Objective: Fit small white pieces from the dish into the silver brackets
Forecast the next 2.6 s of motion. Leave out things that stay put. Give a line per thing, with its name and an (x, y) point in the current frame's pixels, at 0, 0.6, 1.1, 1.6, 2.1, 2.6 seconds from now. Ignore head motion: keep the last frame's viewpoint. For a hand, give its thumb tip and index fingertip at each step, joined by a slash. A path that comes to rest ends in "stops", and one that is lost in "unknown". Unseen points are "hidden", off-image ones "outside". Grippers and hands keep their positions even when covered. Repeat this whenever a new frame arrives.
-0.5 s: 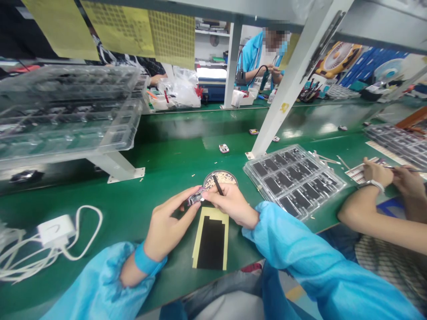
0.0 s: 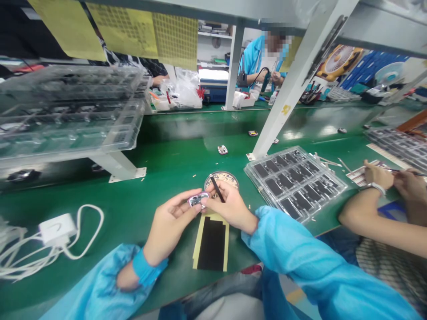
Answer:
silver bracket: (198, 199) (202, 203) (196, 201) (196, 202) (199, 200) (185, 162)
black tweezers: (218, 189) (215, 193) (215, 195) (213, 199) (222, 182) (229, 178)
left hand: (204, 206)/(201, 192) (206, 207)/(206, 198) (202, 204)/(206, 195) (202, 204)/(205, 196) (201, 202)/(201, 193) (187, 163)/(184, 157)
right hand: (199, 205)/(207, 194) (194, 206)/(208, 206) (203, 202)/(204, 197) (204, 203)/(202, 200) (215, 185)/(211, 180) (221, 177)/(219, 181)

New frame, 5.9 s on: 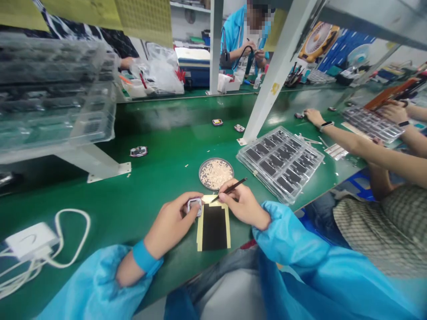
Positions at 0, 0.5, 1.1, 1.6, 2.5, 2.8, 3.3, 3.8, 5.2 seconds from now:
silver bracket: (194, 206) (194, 205) (195, 206) (196, 206) (196, 205) (198, 204) (199, 205) (199, 206) (190, 191)
black tweezers: (228, 189) (230, 193) (226, 198) (229, 196) (230, 198) (248, 205) hidden hidden (210, 181)
left hand: (199, 205)/(202, 197) (203, 201)/(204, 195) (203, 201)/(204, 194) (201, 200)/(203, 190) (197, 197)/(199, 189) (198, 199)/(199, 190) unknown
right hand: (219, 195)/(221, 193) (222, 198)/(224, 195) (217, 204)/(214, 201) (219, 203)/(219, 199) (219, 204)/(219, 202) (240, 216)/(239, 215) (318, 137)/(322, 141) unknown

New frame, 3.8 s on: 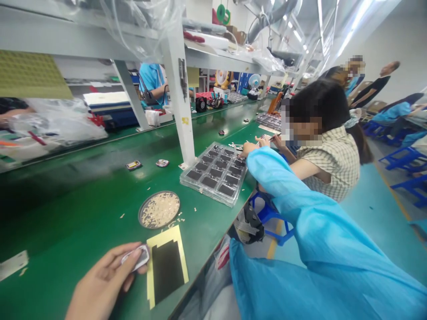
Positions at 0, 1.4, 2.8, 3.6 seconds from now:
silver bracket: (135, 258) (123, 246) (131, 242) (127, 248)
left hand: (143, 250)/(140, 245) (131, 254)/(123, 236) (133, 248)/(131, 234) (132, 247)/(135, 234)

